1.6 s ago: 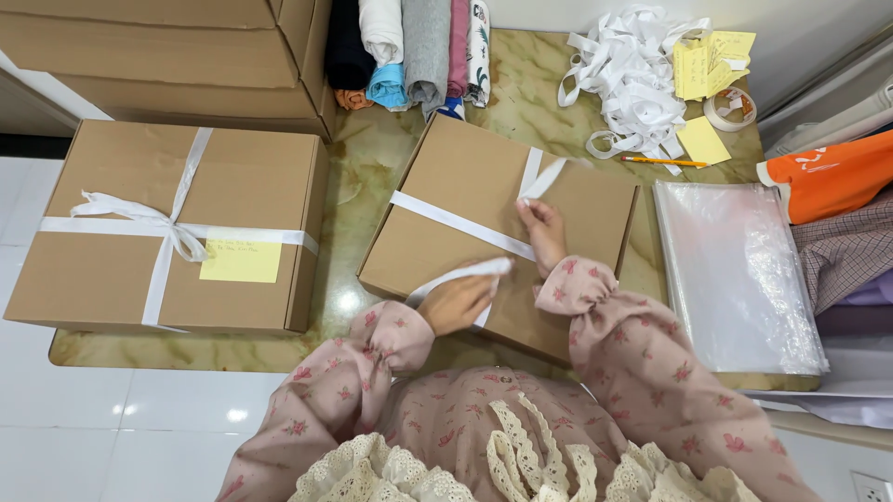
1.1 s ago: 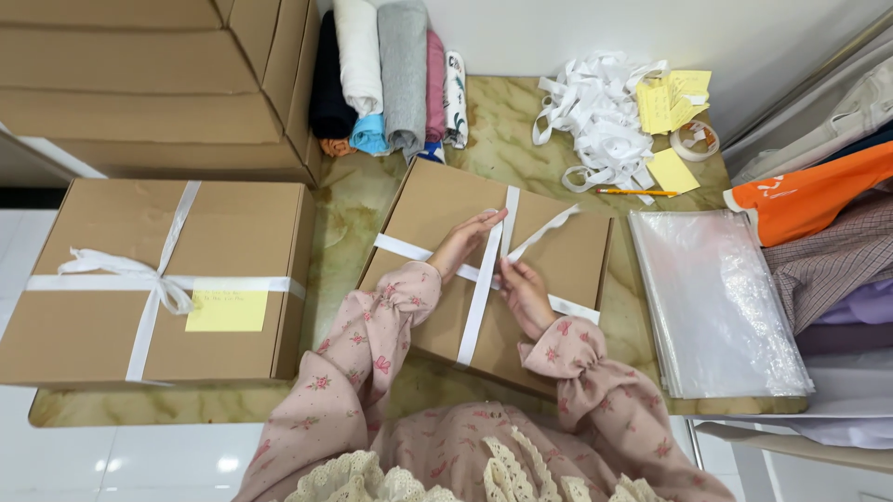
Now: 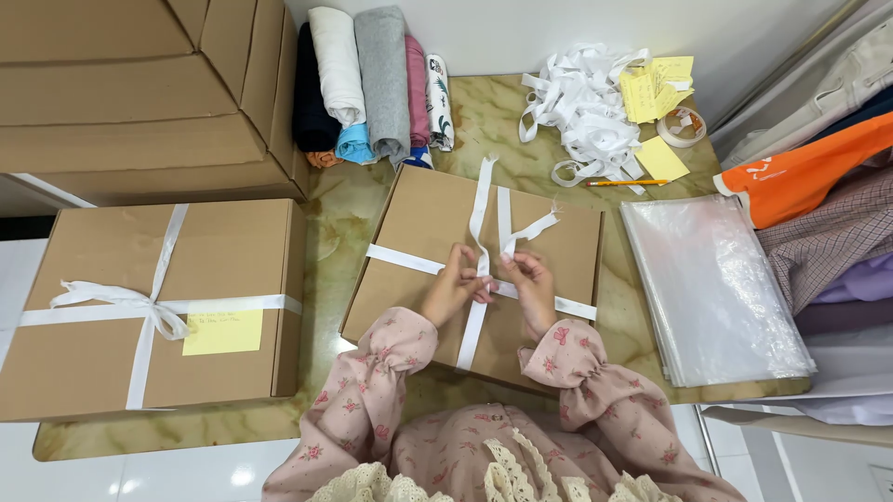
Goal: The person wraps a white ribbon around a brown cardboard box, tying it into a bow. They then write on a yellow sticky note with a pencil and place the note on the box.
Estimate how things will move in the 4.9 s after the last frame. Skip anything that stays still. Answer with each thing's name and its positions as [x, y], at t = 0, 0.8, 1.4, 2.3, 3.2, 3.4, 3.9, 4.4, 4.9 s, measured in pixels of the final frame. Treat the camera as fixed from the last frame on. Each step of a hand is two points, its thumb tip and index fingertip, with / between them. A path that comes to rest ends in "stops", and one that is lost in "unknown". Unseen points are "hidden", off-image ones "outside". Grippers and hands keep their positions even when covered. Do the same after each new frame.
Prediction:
white ribbon: [491, 278] [485, 275] [492, 277] [493, 273] [500, 265] [497, 263] [490, 248] [486, 264] [487, 266]
brown cardboard box: [477, 278] [477, 278] [477, 275] [474, 273] [480, 263] [478, 259] [477, 267] stops
left hand: [489, 278]/[477, 260] [495, 251]/[496, 258] [498, 254]/[502, 258] [499, 251]/[503, 255] [490, 243]/[488, 244] [491, 245]/[489, 248] [498, 251]/[493, 257] [497, 247]/[496, 250] [498, 247]/[497, 248]
right hand: [504, 251]/[504, 253] [482, 299]/[480, 292] [578, 304]/[584, 300] [568, 261]/[574, 249] [375, 242]/[381, 241] [371, 237]/[381, 234] [396, 223]/[414, 213] [487, 287]/[498, 261] [482, 351]/[476, 349]

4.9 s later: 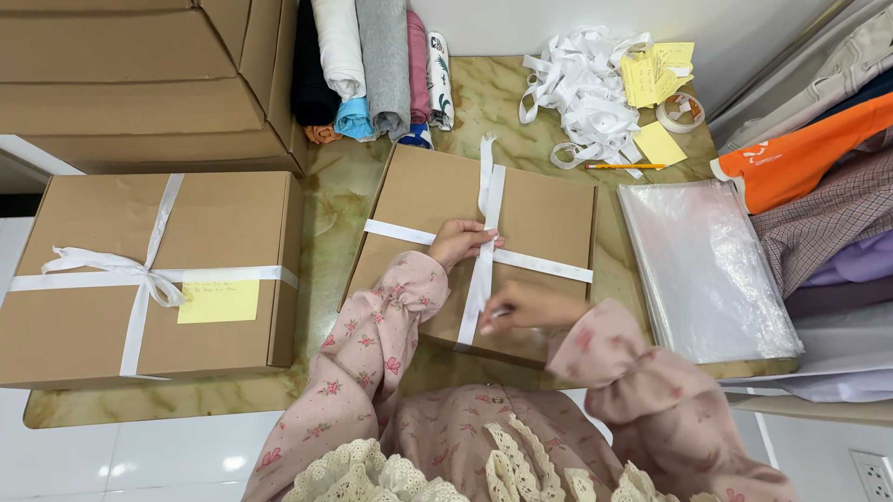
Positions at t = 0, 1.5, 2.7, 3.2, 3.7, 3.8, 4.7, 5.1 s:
left hand: [500, 231]/[498, 234] [493, 239]/[494, 238] [496, 234]/[490, 232] [492, 245]/[487, 243] [476, 245]/[472, 249] [477, 251]/[473, 252] [468, 237]/[462, 230] [480, 232]/[467, 237]
right hand: [483, 334]/[477, 332] [477, 257]/[466, 255] [595, 234]/[604, 219] [501, 249]/[511, 256] [504, 257]/[513, 256] [503, 261]/[505, 256] [508, 265]/[492, 264] [506, 264]/[491, 265]

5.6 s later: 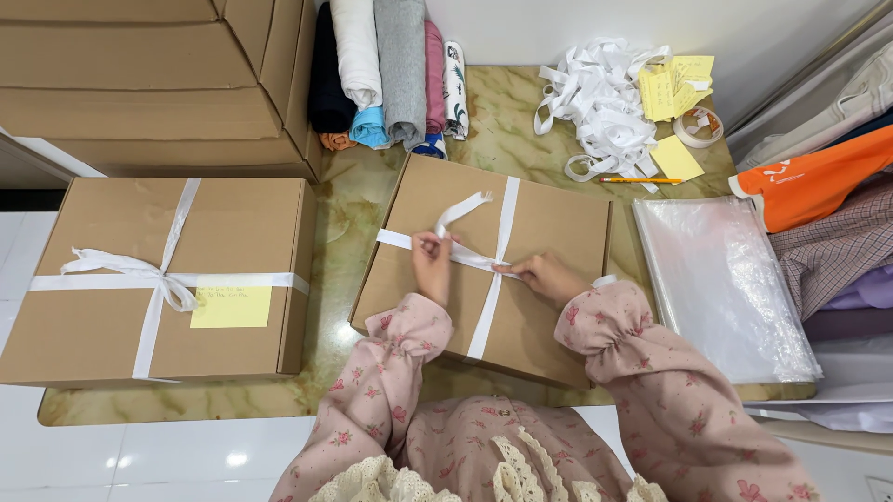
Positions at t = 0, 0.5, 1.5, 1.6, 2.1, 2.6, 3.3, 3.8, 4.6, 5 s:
left hand: [449, 234]/[436, 236] [452, 237]/[450, 222] [472, 242]/[477, 246] [479, 238]/[482, 239] [486, 228]/[488, 225] [499, 248]/[493, 221] [493, 261]/[496, 240] [490, 261]/[494, 231] [487, 278]/[495, 233] [490, 211]/[491, 224]

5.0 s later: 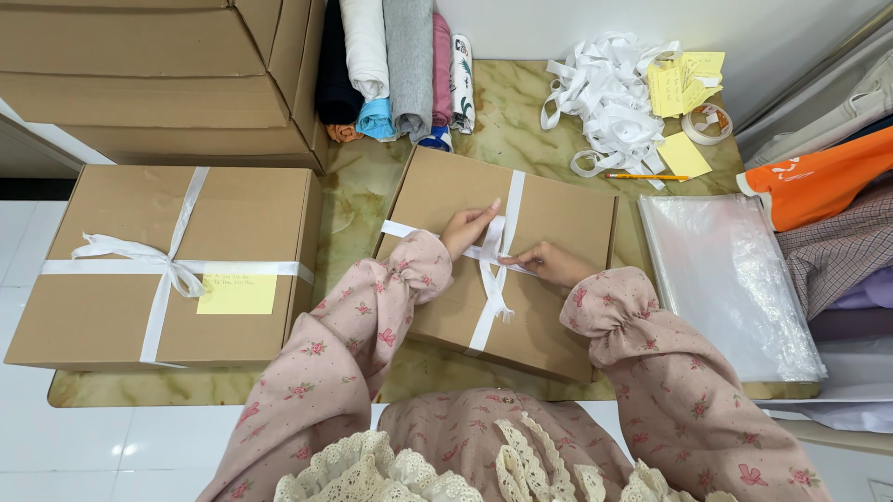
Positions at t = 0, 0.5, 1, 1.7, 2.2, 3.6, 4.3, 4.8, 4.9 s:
left hand: [497, 206]/[498, 220] [518, 232]/[512, 226] [504, 235]/[501, 225] [512, 244]/[526, 229] [508, 248]/[524, 234] [499, 248]/[502, 227] [500, 247]/[489, 227] [497, 251]/[501, 248] [499, 252]/[503, 249]
right hand: [518, 266]/[497, 263] [520, 266]/[500, 264] [520, 268]/[496, 264] [518, 263]/[509, 255] [530, 258]/[535, 247] [530, 228]/[512, 233] [516, 239]/[513, 231] [508, 239]/[514, 235] [505, 238]/[507, 234]

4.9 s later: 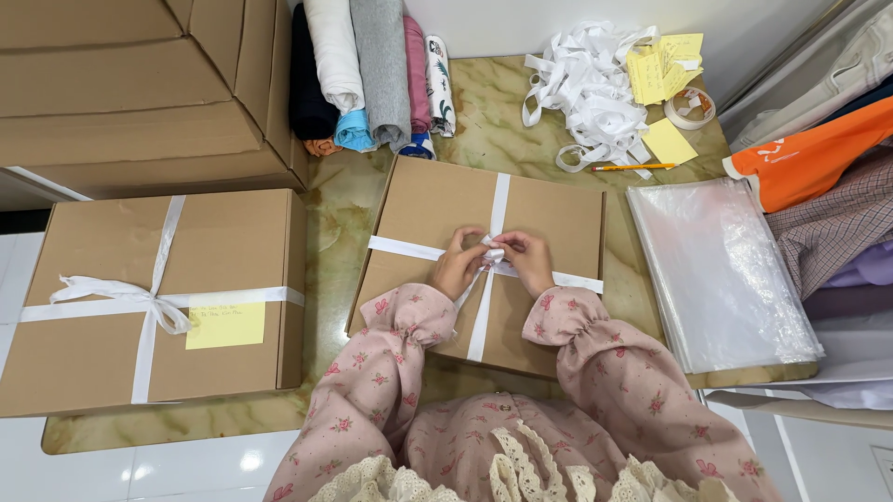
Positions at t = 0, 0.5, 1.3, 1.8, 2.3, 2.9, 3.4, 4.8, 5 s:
left hand: [486, 259]/[489, 255] [489, 260]/[480, 242] [488, 256]/[480, 248] [488, 263]/[478, 231] [490, 261]/[487, 264] [494, 262]/[489, 267] [485, 265]/[486, 269] [489, 254]/[488, 246] [490, 260]/[486, 246]
right hand: [491, 244]/[493, 239] [494, 249]/[492, 231] [497, 260]/[500, 243] [492, 249]/[489, 240] [492, 249]/[485, 240] [494, 254]/[487, 245] [511, 259]/[492, 265] [484, 253]/[491, 242] [494, 251]/[495, 240]

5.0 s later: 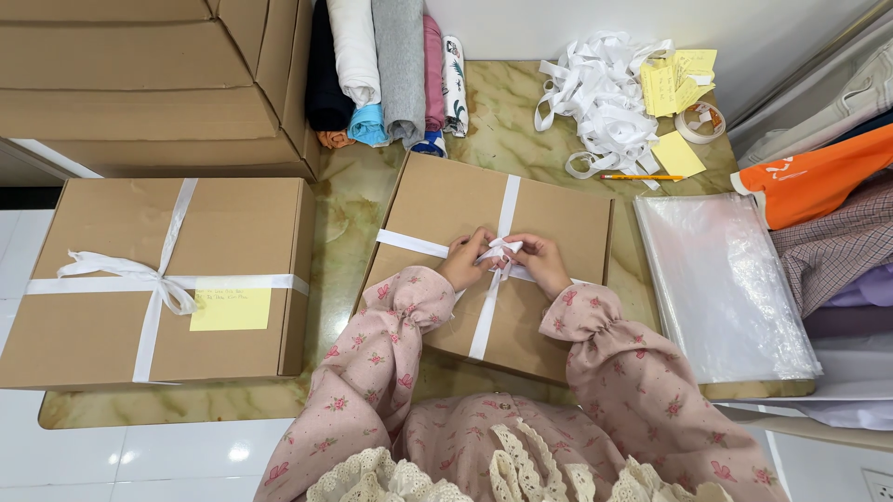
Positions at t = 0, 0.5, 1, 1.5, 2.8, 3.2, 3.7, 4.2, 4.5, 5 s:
left hand: [498, 258]/[494, 245] [489, 265]/[493, 255] [489, 264]/[494, 256] [490, 268]/[493, 259] [503, 255]/[493, 255] [502, 245]/[492, 249] [498, 246]/[488, 242] [472, 238]/[461, 238] [480, 242]/[470, 236] [483, 252]/[479, 248]
right hand: [502, 250]/[503, 240] [519, 258]/[499, 265] [523, 259]/[507, 271] [516, 263]/[502, 271] [506, 271]/[497, 266] [506, 262]/[503, 263] [515, 267]/[509, 266] [539, 267]/[529, 269] [533, 268]/[527, 253] [520, 295]/[521, 284]

